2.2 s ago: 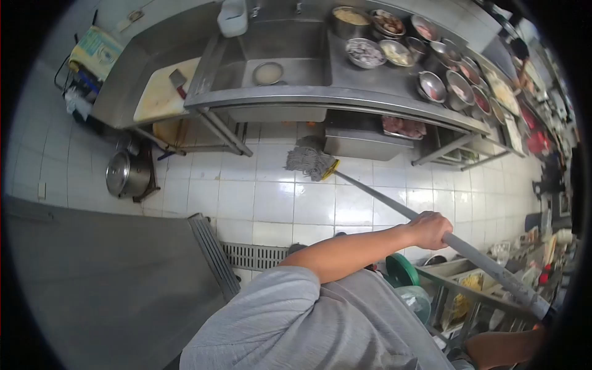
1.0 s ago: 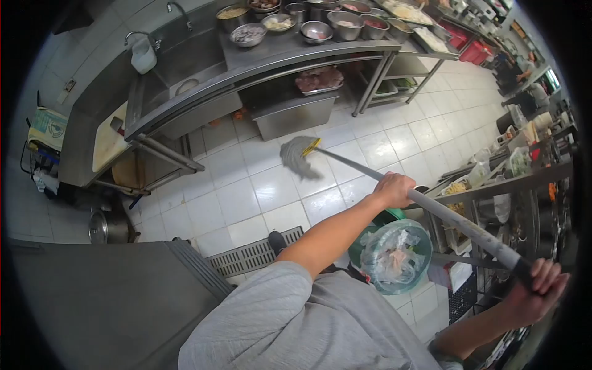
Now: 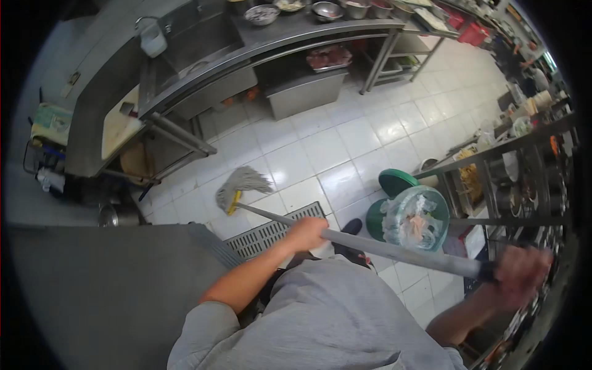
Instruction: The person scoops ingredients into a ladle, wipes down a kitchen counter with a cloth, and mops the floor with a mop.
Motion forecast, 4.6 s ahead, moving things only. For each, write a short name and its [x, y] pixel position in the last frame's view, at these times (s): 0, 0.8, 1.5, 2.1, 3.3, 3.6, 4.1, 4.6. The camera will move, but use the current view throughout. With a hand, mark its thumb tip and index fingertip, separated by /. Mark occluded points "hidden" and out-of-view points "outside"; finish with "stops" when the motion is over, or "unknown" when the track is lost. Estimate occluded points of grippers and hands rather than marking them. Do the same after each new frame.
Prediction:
string mop with grey handle and yellow clamp: [281, 219] [337, 196] [349, 188] [290, 277] [437, 198] [427, 258] [372, 276] [240, 230]
left hand: [326, 237]/[323, 233] [364, 178]/[356, 185] [386, 175]/[376, 179] [333, 256]/[324, 262] [468, 199]/[464, 197] [463, 272]/[457, 269] [413, 295]/[409, 290] [267, 228]/[262, 226]
right hand: [541, 271]/[534, 273] [555, 120]/[550, 136] unknown

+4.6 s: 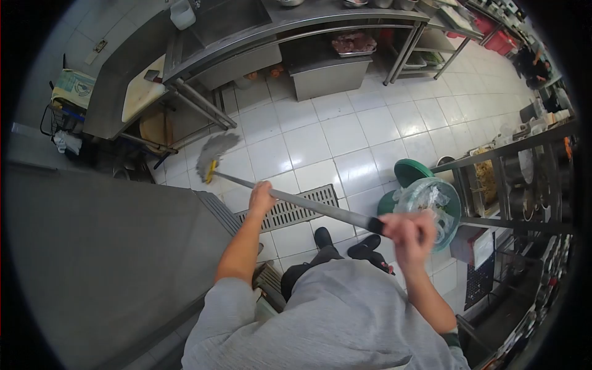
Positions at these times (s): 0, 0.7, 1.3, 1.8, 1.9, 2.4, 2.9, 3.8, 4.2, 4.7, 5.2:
string mop with grey handle and yellow clamp: [248, 184] [259, 167] [181, 123] [181, 122] [189, 120] [308, 82] [398, 82] [470, 75] [495, 76] [479, 49] [485, 50]
left hand: [277, 194]/[272, 192] [306, 170]/[299, 177] [233, 141]/[226, 142] [224, 139]/[220, 141] [236, 138]/[230, 141] [378, 119]/[367, 122] [424, 150]/[423, 144] [462, 118]/[457, 114] [496, 126]/[487, 122] [478, 95]/[473, 89] [491, 100]/[487, 96]
right hand: [409, 224]/[411, 229] [518, 203]/[497, 190] [238, 125]/[249, 126] [244, 116]/[252, 123] [267, 108]/[276, 116] unknown

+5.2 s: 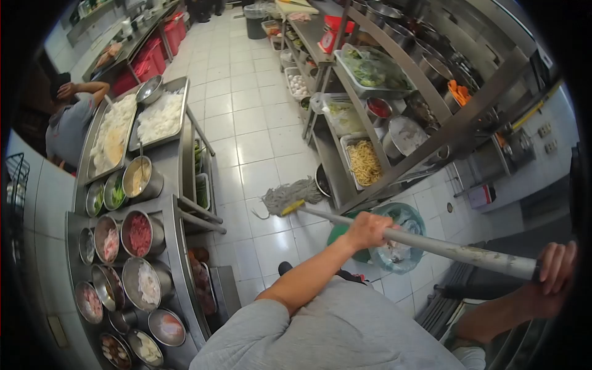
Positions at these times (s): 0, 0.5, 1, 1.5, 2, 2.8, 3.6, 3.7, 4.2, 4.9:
string mop with grey handle and yellow clamp: [341, 219] [329, 173] [331, 151] [317, 126] [292, 91] [271, 84] [249, 90] [259, 89] [347, 150] [248, 201]
left hand: [394, 230]/[383, 229] [358, 198]/[350, 197] [347, 183]/[339, 183] [329, 156]/[321, 160] [318, 123]/[310, 126] [301, 130]/[293, 128] [274, 117]/[267, 118] [287, 118]/[281, 119] [378, 179]/[368, 177] [290, 221]/[279, 222]

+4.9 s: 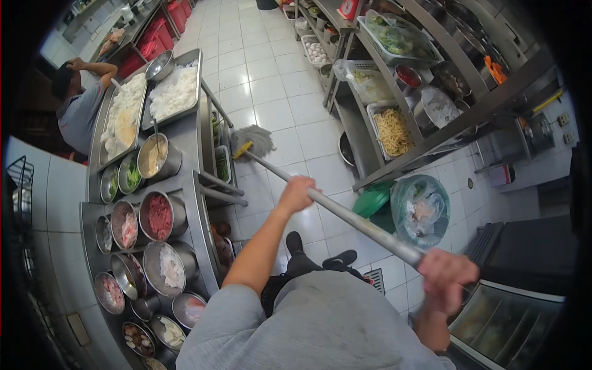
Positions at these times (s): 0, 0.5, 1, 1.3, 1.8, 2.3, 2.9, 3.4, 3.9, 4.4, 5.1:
string mop with grey handle and yellow clamp: [281, 174] [365, 266] [435, 306] [416, 345] [343, 357] [436, 350] outside outside [486, 353] [498, 316] outside
left hand: [322, 194]/[310, 194] [390, 251]/[380, 255] [453, 285]/[448, 284] [437, 328]/[435, 326] [366, 323]/[357, 322] [448, 325]/[439, 327] [450, 369]/[450, 366] [404, 363]/[395, 366] [483, 332]/[478, 332] [482, 326]/[483, 323] outside
right hand: [455, 289]/[449, 289] [515, 330]/[512, 330] unknown

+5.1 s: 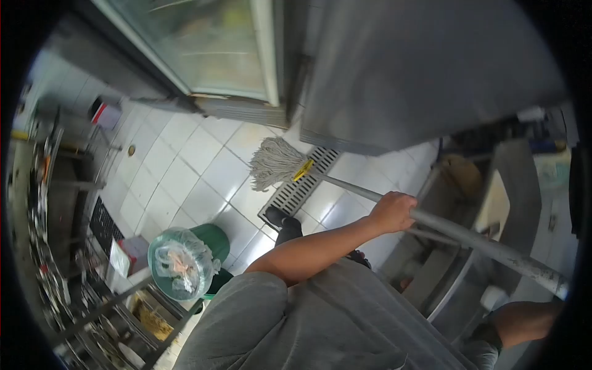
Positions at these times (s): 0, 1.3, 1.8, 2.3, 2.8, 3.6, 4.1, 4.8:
string mop with grey handle and yellow clamp: [369, 194] [145, 242] [135, 225] [117, 209] [89, 179] [78, 183] [87, 129] [84, 185]
left hand: [410, 217]/[406, 213] [194, 238]/[190, 235] [196, 208]/[192, 203] [166, 199]/[163, 198] [138, 148]/[138, 157] [115, 176]/[114, 173] [142, 97]/[143, 95] [135, 171]/[135, 172]

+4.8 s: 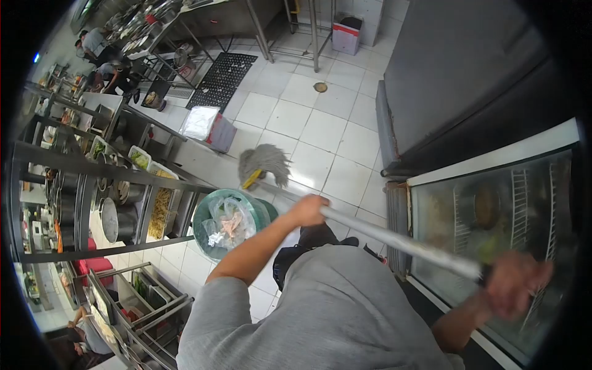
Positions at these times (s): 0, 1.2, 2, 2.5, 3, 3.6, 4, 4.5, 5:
string mop with grey handle and yellow clamp: [292, 197] [176, 133] [176, 133] [277, 104] [260, 60] [270, 22] [275, 3] outside outside
left hand: [326, 217]/[324, 212] [212, 139]/[207, 143] [212, 141]/[211, 140] [349, 116]/[338, 120] [327, 67]/[318, 75] [326, 41]/[316, 45] [310, 32]/[304, 36] [348, 16]/[341, 17] [361, 22]/[360, 20]
right hand: [525, 294]/[529, 286] [231, 127]/[226, 123] [227, 115]/[227, 115] unknown

